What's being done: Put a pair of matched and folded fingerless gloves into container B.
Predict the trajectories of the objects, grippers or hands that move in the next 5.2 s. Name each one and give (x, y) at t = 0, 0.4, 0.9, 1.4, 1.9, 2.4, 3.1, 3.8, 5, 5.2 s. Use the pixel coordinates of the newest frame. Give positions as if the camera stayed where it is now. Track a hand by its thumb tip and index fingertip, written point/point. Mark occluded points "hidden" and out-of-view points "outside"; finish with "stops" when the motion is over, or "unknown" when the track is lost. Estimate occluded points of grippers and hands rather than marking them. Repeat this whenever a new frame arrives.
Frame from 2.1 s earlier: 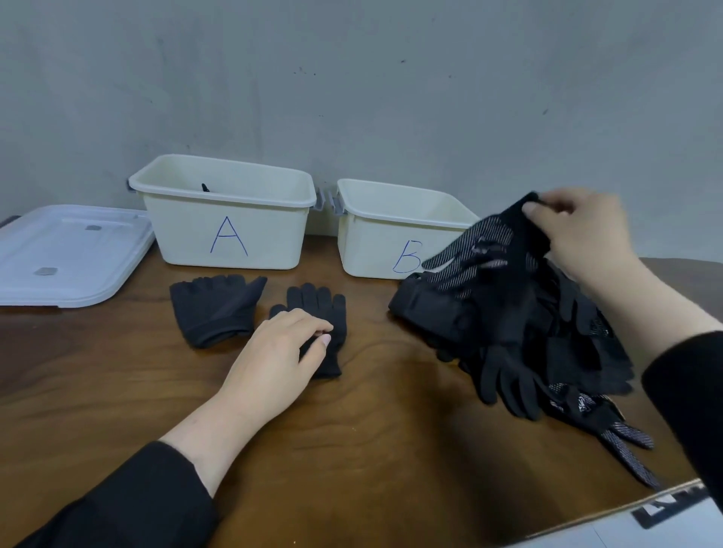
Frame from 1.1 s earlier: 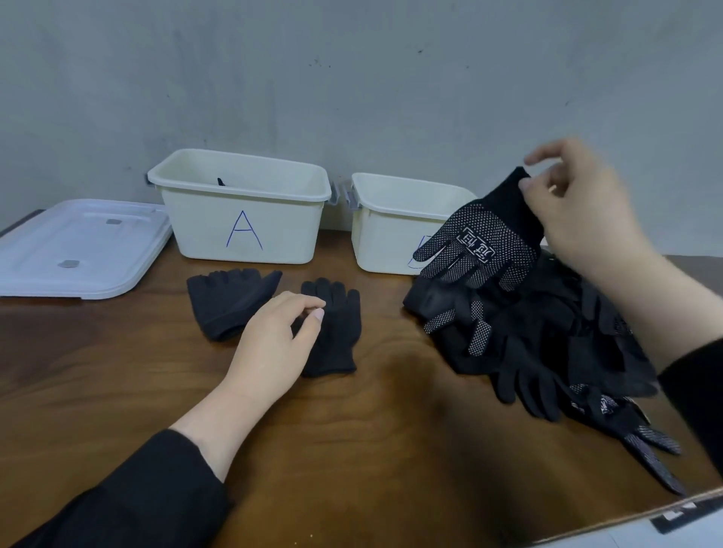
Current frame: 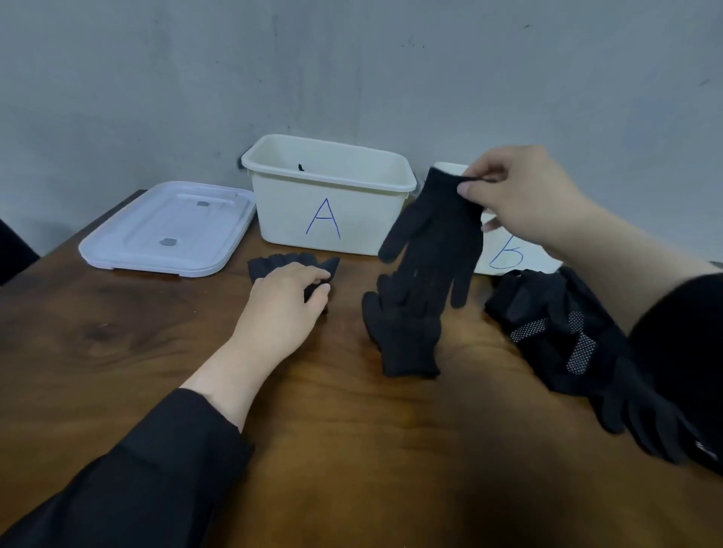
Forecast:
black dotted grip glove: (404, 330) (404, 330) (404, 330) (410, 359) (412, 337) (406, 339) (412, 332) (415, 322) (421, 317) (426, 319)
black dotted grip glove: (438, 240) (407, 312) (419, 315) (428, 312) (428, 309) (420, 309) (425, 306) (427, 311) (431, 309) (437, 315)
left hand: (324, 281)/(330, 269) (341, 282)/(347, 275) (393, 344)/(395, 330) (419, 376)/(415, 334) (404, 333)/(410, 324) (395, 335)/(404, 313) (401, 335)/(410, 317) (400, 314)/(399, 298) (400, 319)/(405, 294) (402, 316)/(404, 295)
right hand: (461, 184)/(462, 188) (419, 359)/(414, 353) (420, 381)/(412, 361) (430, 357)/(425, 355) (425, 344)/(425, 326) (427, 344)/(420, 328) (430, 336)/(417, 329) (432, 324)/(430, 304) (434, 326)/(429, 311) (443, 319)/(439, 311)

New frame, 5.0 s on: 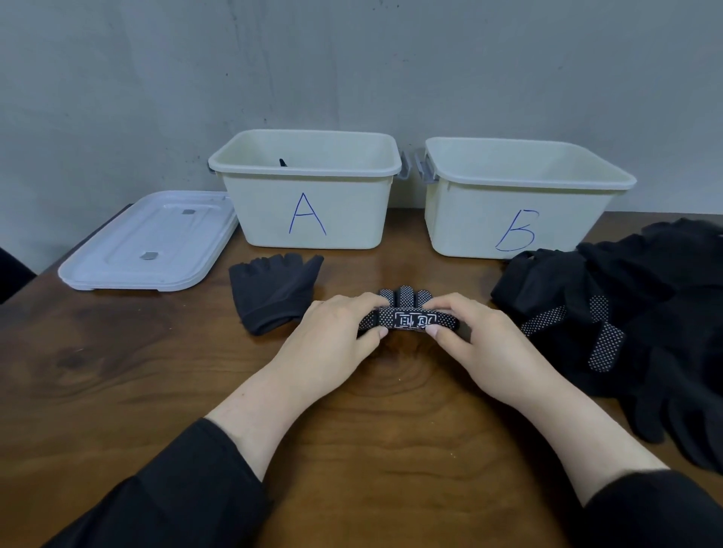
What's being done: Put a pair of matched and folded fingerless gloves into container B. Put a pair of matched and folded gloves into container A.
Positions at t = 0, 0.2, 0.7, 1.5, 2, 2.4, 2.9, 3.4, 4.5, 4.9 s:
black dotted grip glove: (407, 319) (411, 321) (413, 329) (409, 324) (376, 221) (330, 71) (287, 143) (268, 154) hidden hidden
black dotted grip glove: (407, 313) (411, 321) (413, 329) (409, 324) (376, 221) (330, 71) (287, 143) (268, 154) hidden hidden
left hand: (386, 322)/(392, 292) (387, 318)/(390, 293) (390, 320)/(393, 294) (390, 321)/(394, 298) (298, 248)/(306, 239) (237, 212)/(233, 189) (251, 206)/(241, 172) (249, 208)/(244, 174) (454, 329)/(465, 302) (478, 350)/(490, 321)
right hand: (427, 327)/(420, 309) (435, 319)/(430, 309) (431, 317)/(424, 311) (407, 330)/(394, 315) (403, 248)/(390, 246) (373, 108)/(366, 105) (320, 165)/(324, 163) (317, 145)/(323, 160) (492, 345)/(481, 340) (579, 321)/(569, 302)

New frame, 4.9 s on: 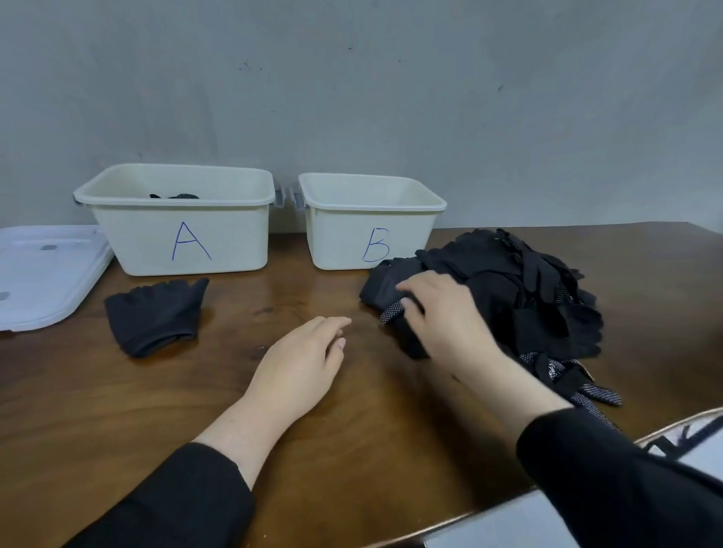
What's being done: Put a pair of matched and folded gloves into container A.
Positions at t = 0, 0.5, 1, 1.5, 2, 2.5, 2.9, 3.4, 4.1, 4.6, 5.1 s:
black dotted grip glove: hidden hidden (476, 202) (352, 312) (277, 311) (286, 315) (279, 314) stops
black dotted grip glove: hidden hidden hidden hidden hidden hidden hidden hidden (520, 240) (457, 237) (340, 333)
left hand: (340, 333)/(349, 311) (352, 340)/(363, 321) (338, 321)/(343, 299) (309, 312)/(329, 314) (213, 292)/(225, 281) (291, 340)/(306, 345) (315, 338)/(320, 331) (374, 337)/(378, 325) (374, 333)/(377, 320) (360, 311)/(359, 285) (316, 297)/(312, 321)
right hand: (407, 302)/(401, 290) (460, 274)/(469, 260) (497, 141)/(485, 161) (347, 251)/(340, 256) (311, 334)/(297, 323) (317, 352)/(306, 344) (341, 331)/(332, 330) (502, 270)/(509, 247) (543, 215)/(536, 233) (478, 180)/(473, 196) (360, 255)/(366, 260)

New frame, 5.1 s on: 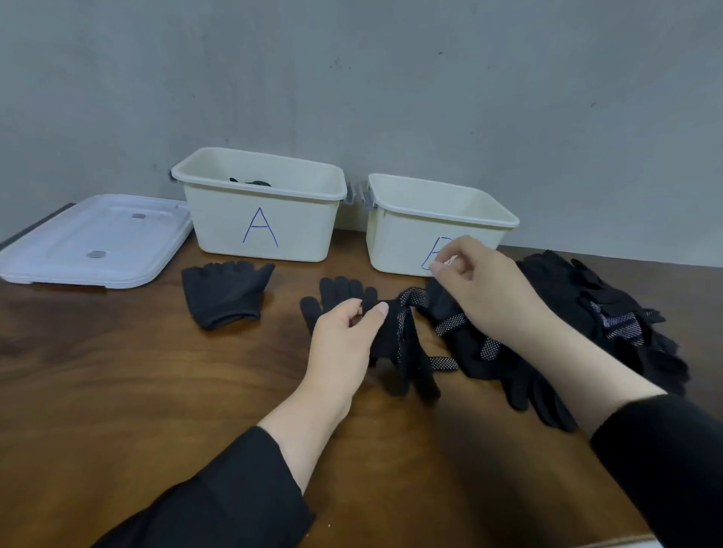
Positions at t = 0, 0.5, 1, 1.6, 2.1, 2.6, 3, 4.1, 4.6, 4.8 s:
black dotted grip glove: (402, 339) (422, 317) (418, 292) (339, 258) (340, 318) (341, 320) (347, 321) (349, 321) (348, 317) (347, 315)
left hand: (386, 299)/(373, 322) (363, 280)/(394, 291) (330, 342)/(332, 326) (282, 287)/(297, 280) (314, 310)/(314, 294) (305, 308)/(306, 303) (316, 305)/(314, 293) (331, 294)/(331, 281) (334, 359)/(341, 335) (340, 361)/(342, 332)
right hand: (434, 264)/(438, 269) (423, 281)/(416, 293) (416, 232)/(419, 244) (362, 269)/(353, 267) (366, 324)/(361, 314) (367, 313)/(357, 308) (375, 317)/(371, 311) (371, 306)/(369, 296) (363, 371)/(355, 348) (361, 357)/(357, 349)

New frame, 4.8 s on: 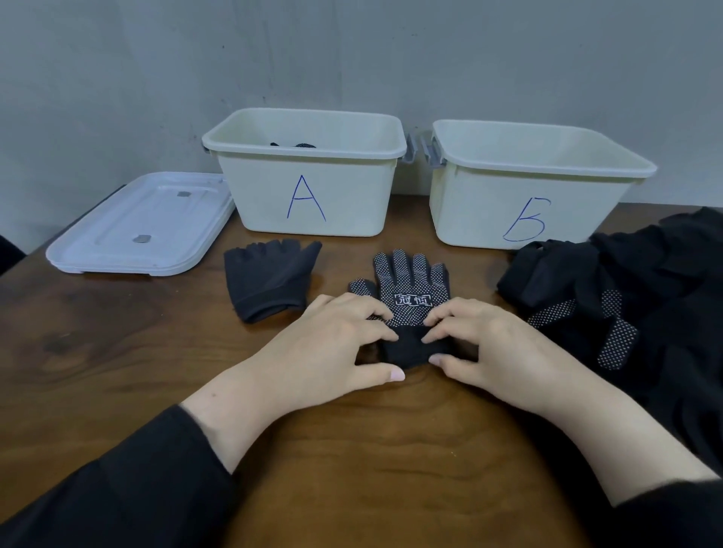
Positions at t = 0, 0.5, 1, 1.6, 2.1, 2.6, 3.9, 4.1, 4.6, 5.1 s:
black dotted grip glove: hidden (414, 338) (408, 319) (411, 322) (413, 317) (409, 310) (415, 306) (413, 313) (414, 322) (425, 326)
black dotted grip glove: (410, 307) (409, 301) (408, 299) (410, 296) (410, 294) (409, 301) (415, 302) (413, 313) (414, 322) (425, 326)
left hand: (404, 369)/(405, 328) (400, 335)/(405, 337) (396, 321)/(395, 284) (393, 331)/(408, 301) (397, 318)/(408, 305) (393, 302)/(393, 278) (395, 310)/(397, 285) (393, 305)/(395, 288) (394, 304)/(396, 284) (395, 311)/(405, 293)
right hand: (430, 362)/(423, 349) (423, 366)/(416, 316) (430, 322)/(427, 299) (424, 347)/(411, 311) (432, 322)/(421, 318) (429, 309)/(427, 288) (435, 313)/(424, 295) (438, 313)/(428, 305) (435, 305)/(423, 303) (403, 311)/(408, 300)

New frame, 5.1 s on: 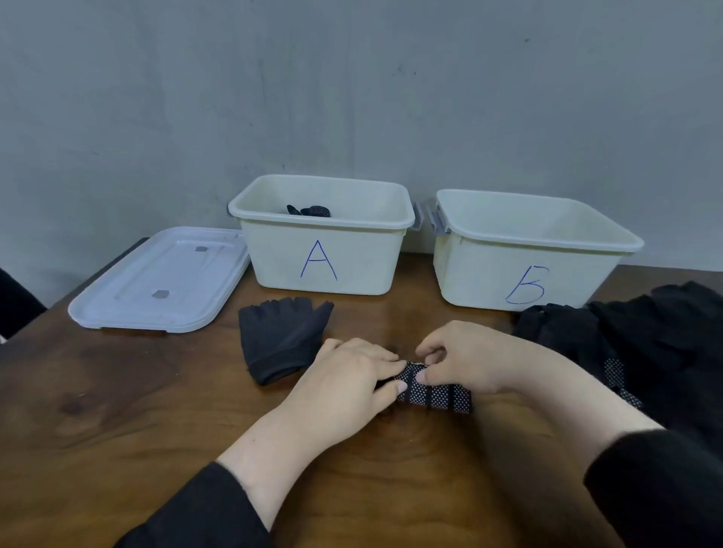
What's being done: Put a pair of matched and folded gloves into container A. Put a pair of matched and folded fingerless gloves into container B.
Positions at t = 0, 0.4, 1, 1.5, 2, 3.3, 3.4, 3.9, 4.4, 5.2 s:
black dotted grip glove: (434, 389) (428, 387) (394, 177) (348, 196) (347, 223) (364, 215) stops
black dotted grip glove: (434, 389) (428, 387) (394, 177) (348, 196) (347, 223) (364, 215) stops
plain black glove: (706, 475) (706, 475) (706, 475) (706, 475) (706, 475) (706, 475) (706, 475) (706, 475) (722, 449) (455, 348)
left hand: (406, 376)/(415, 355) (400, 363)/(405, 361) (267, 216)/(273, 202) (287, 225)/(292, 212) (287, 225)/(293, 213) (470, 358)/(482, 332) (470, 358)/(480, 330) (513, 397)/(521, 370) (527, 424)/(530, 400) (405, 352)/(411, 324)
right hand: (414, 375)/(417, 362) (410, 382)/(408, 369) (409, 180)/(403, 181) (356, 193)/(366, 196) (360, 223)/(369, 237) (495, 375)/(472, 359) (510, 372)/(489, 360) (635, 368)/(623, 346) outside/(722, 337) (475, 263)/(471, 267)

